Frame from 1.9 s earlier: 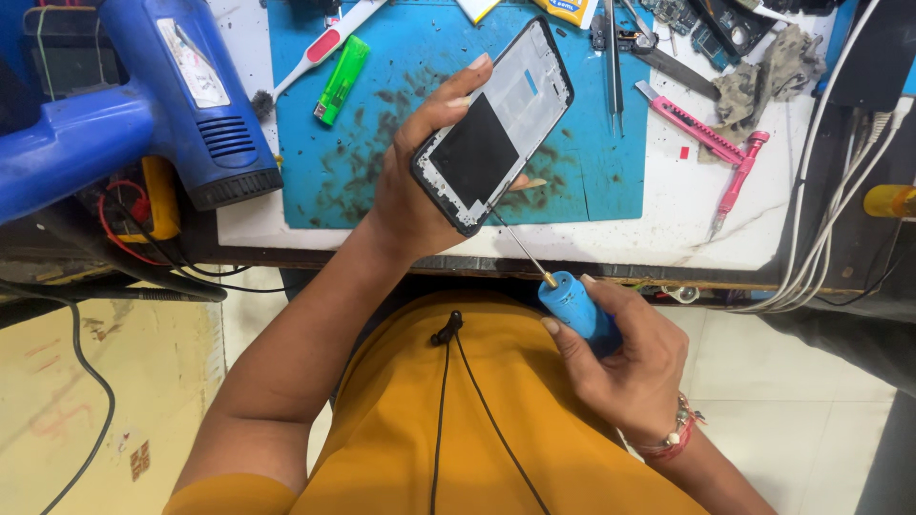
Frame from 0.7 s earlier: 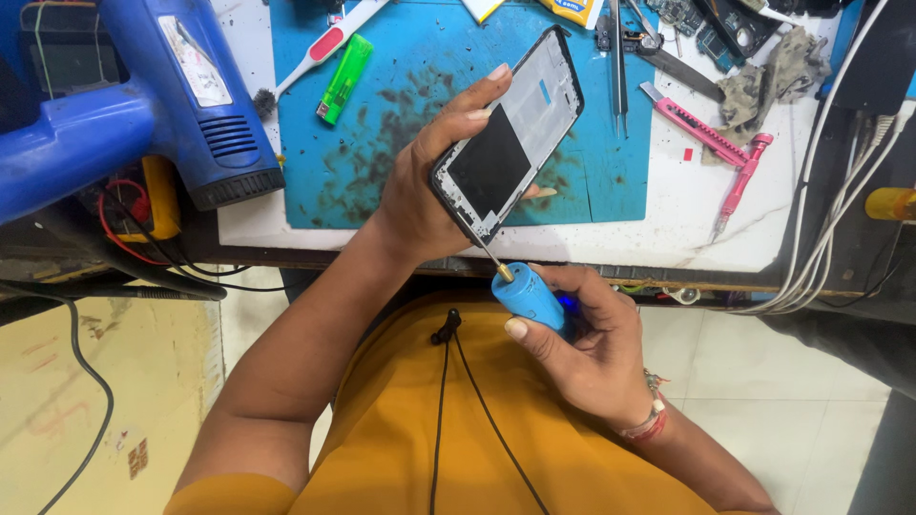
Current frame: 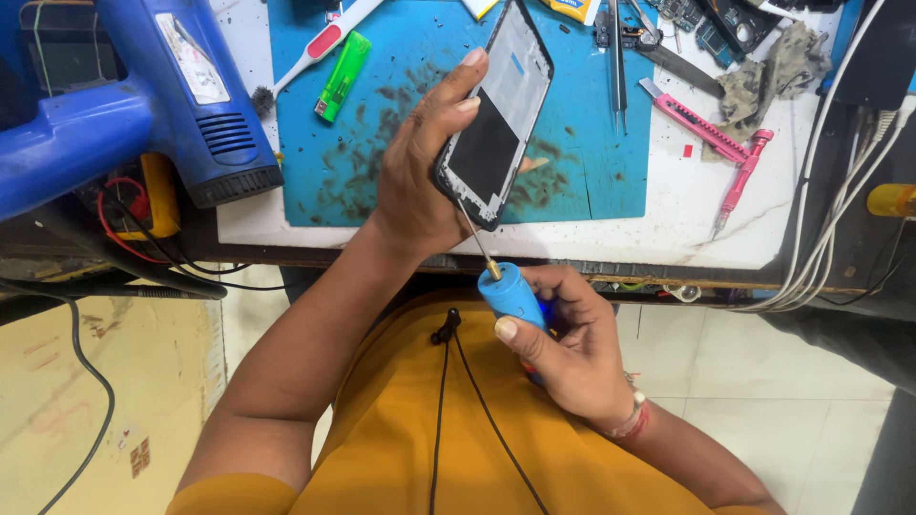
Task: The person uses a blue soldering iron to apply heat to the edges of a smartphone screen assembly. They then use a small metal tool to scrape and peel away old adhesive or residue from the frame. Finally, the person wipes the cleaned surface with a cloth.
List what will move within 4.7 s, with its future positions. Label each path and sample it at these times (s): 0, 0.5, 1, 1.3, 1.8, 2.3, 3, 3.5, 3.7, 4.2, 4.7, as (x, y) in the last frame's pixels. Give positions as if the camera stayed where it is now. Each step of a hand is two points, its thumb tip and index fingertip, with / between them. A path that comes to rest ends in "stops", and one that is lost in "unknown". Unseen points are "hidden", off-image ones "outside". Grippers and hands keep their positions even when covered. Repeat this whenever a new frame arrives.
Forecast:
smartphone frame: (495, 114) (492, 111) (487, 108) (482, 108) (482, 107) (481, 107) (485, 140) (456, 207) stops
blue rotary tool with metal tip: (515, 305) (511, 306) (511, 307) (509, 311) (507, 312) (503, 312) (603, 273) (663, 234) (665, 237) (658, 244) (639, 257)
left hand: (538, 162)/(470, 107) (532, 156)/(474, 106) (530, 149)/(471, 106) (524, 146)/(466, 107) (522, 146)/(468, 111) (522, 145)/(471, 114) (492, 190)/(472, 61) (418, 130)/(523, 148) (420, 133)/(519, 151) (432, 141)/(522, 167) (439, 143)/(517, 149)
right hand: (505, 327)/(510, 284) (503, 325)/(508, 286) (505, 328)/(509, 289) (503, 332)/(507, 290) (502, 331)/(506, 291) (496, 331)/(499, 293) (595, 286)/(600, 245) (629, 233)/(674, 204) (631, 237)/(674, 201) (630, 245)/(665, 211) (616, 264)/(645, 228)

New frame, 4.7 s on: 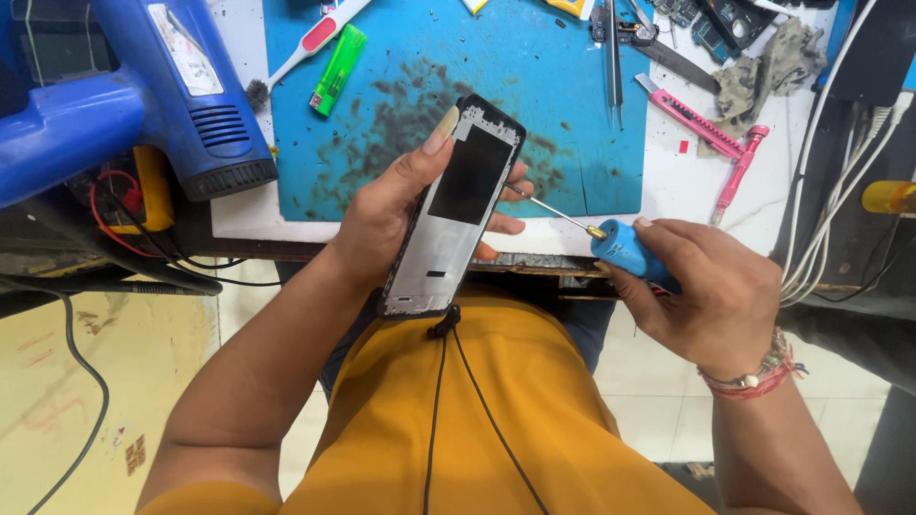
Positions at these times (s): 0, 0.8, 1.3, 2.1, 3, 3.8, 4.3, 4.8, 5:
smartphone frame: (454, 207) (431, 180) (423, 176) (410, 145) (408, 143) (467, 138) (479, 128) stops
blue rotary tool with metal tip: (633, 253) (590, 291) (584, 303) (692, 240) (799, 183) stops
pink utility knife: (694, 120) (694, 120) (694, 120) (694, 120) (694, 120) (699, 91) hidden hidden hidden
left hand: (432, 138)/(512, 145) (385, 108)/(487, 122) (365, 103)/(464, 103) (353, 101)/(434, 69) (344, 99)/(435, 66) (478, 116)/(463, 123) (487, 116)/(457, 98) stops
right hand: (611, 261)/(641, 224) (575, 308)/(591, 265) (571, 320)/(584, 279) (678, 238)/(712, 212) (640, 362)/(700, 323) (674, 120)/(684, 72) (552, 95)/(552, 83) (543, 89)/(537, 79) (538, 86)/(535, 75)

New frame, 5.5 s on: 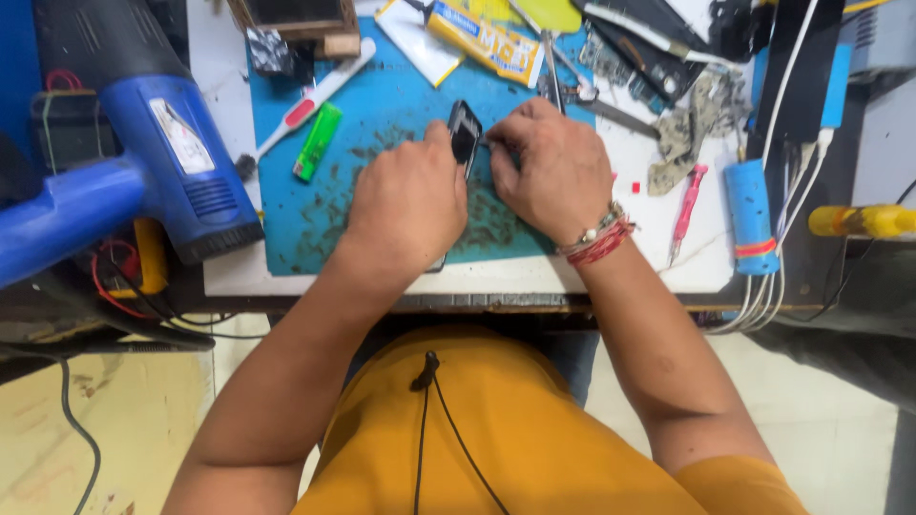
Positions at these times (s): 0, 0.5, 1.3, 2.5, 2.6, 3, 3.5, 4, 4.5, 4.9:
pink utility knife: hidden hidden (547, 167) (511, 274) (515, 263) (531, 219) (550, 164) (554, 163) (525, 238) (510, 275)
right hand: (497, 146)/(493, 139) (496, 143)/(492, 138) (492, 147)/(489, 142) (455, 280)/(448, 272) (472, 259)/(464, 250) (499, 145)/(496, 143) (499, 144)/(496, 137) (502, 153)/(489, 147) (478, 247)/(470, 234) (462, 282)/(448, 273)

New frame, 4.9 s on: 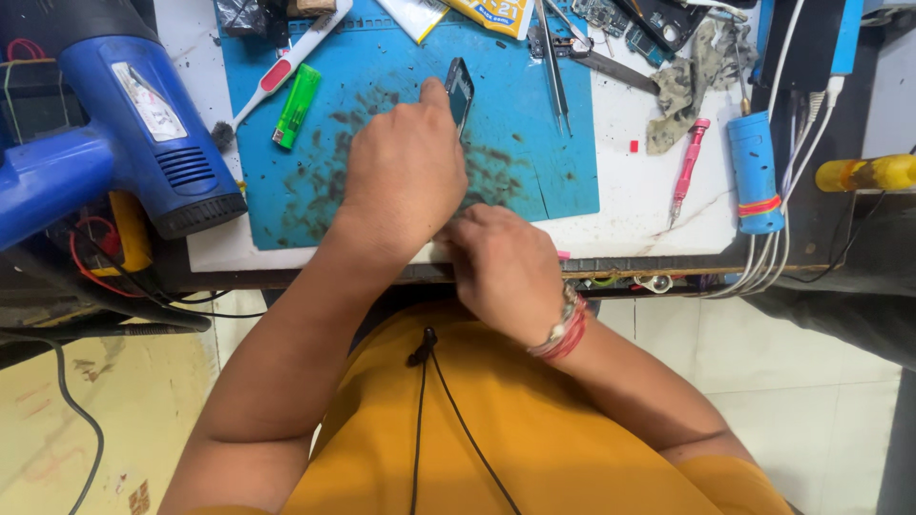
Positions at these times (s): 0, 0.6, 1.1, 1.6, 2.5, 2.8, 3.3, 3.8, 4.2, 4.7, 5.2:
smartphone frame: (457, 114) (447, 136) (448, 126) (449, 116) (453, 109) (453, 109) (455, 108) (456, 107) (453, 108) (455, 110) (442, 124)
pink utility knife: (507, 243) hidden hidden hidden (540, 153) (540, 139) (522, 204) (509, 239) (507, 242) (506, 245) (594, 259)
left hand: (445, 142)/(426, 108) (452, 125)/(428, 99) (454, 122)/(429, 105) (454, 123)/(428, 106) (454, 122)/(426, 103) (454, 125)/(426, 102) (449, 127)/(426, 101) (449, 123)/(427, 99) (446, 123)/(427, 104) (453, 129)/(430, 106) (448, 95)/(434, 84)
right hand: (458, 252)/(443, 243) (516, 166)/(512, 155) (490, 98)/(488, 91) (486, 100)/(483, 95) (478, 149)/(473, 145) (479, 123)/(474, 117) (461, 203)/(461, 196) (449, 244)/(443, 226) (443, 239)/(438, 233) (451, 245)/(444, 231) (547, 240)/(542, 209)

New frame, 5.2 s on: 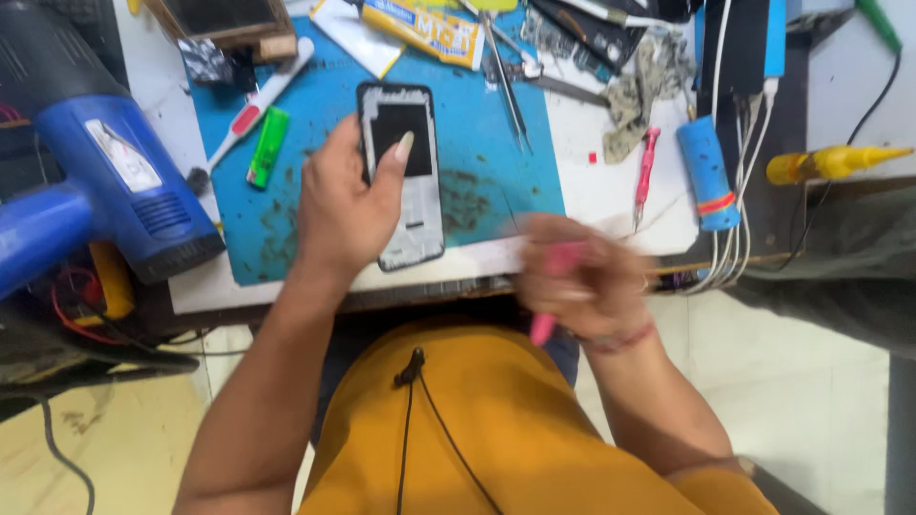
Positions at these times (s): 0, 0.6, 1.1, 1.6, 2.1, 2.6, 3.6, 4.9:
smartphone frame: (401, 176) (389, 217) (376, 232) (354, 221) (349, 212) (372, 186) (387, 193) (375, 189)
pink utility knife: (551, 286) (492, 270) (481, 278) (529, 245) (514, 228) (494, 209) (483, 248) (491, 213)
left hand: (403, 151)/(391, 141) (402, 212)/(388, 164) (331, 224)/(395, 182) (249, 235)/(369, 171) (250, 248)/(368, 167) (309, 234)/(389, 149) (344, 258)/(385, 143) (319, 241)/(384, 145)
right hand: (506, 273)/(500, 244) (459, 262)/(462, 267) (459, 258)/(469, 260) (491, 226)/(499, 213) (481, 229)/(488, 214) (444, 205)/(441, 197) (434, 257)/(425, 242) (441, 205)/(437, 196)

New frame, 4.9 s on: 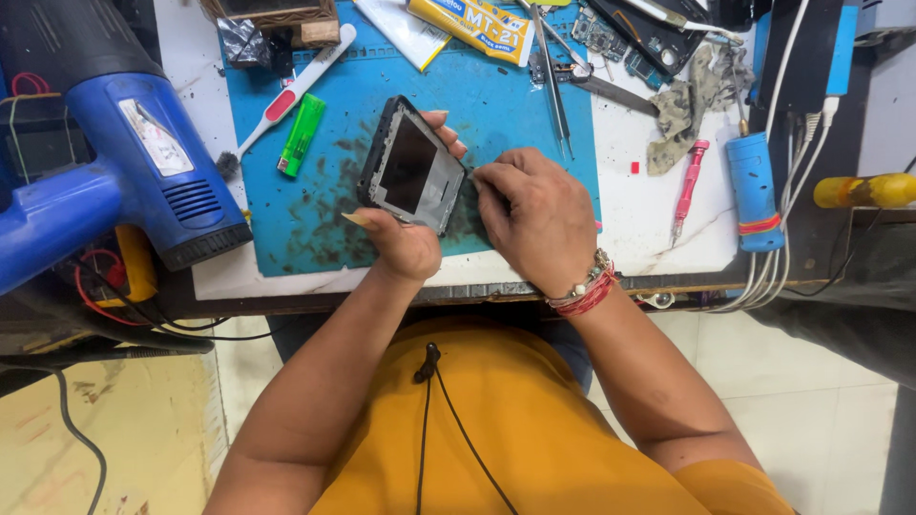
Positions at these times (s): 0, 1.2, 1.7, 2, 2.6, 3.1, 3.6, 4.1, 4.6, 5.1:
smartphone frame: (414, 167) (418, 169) (424, 171) (408, 163) (410, 164) (411, 165) (426, 165) (454, 193) (458, 188) (467, 196)
pink utility knife: (535, 202) (517, 243) (523, 231) (526, 224) (533, 208) (530, 214) (526, 221) (524, 247) (521, 271) hidden
left hand: (353, 223)/(424, 118) (365, 231)/(425, 116) (366, 241)/(431, 122) (341, 218)/(428, 125) (347, 218)/(436, 128) (344, 233)/(436, 126) (336, 168)/(447, 117) (393, 141)/(462, 129) (387, 124)/(501, 129) (405, 134)/(469, 127)
right hand: (482, 190)/(478, 179) (463, 239)/(462, 230) (457, 241)/(455, 234) (472, 204)/(472, 197) (473, 197)/(471, 191) (454, 251)/(450, 240) (494, 215)/(489, 195) (443, 147)/(430, 131) (477, 284)/(449, 269) (457, 143)/(457, 129)

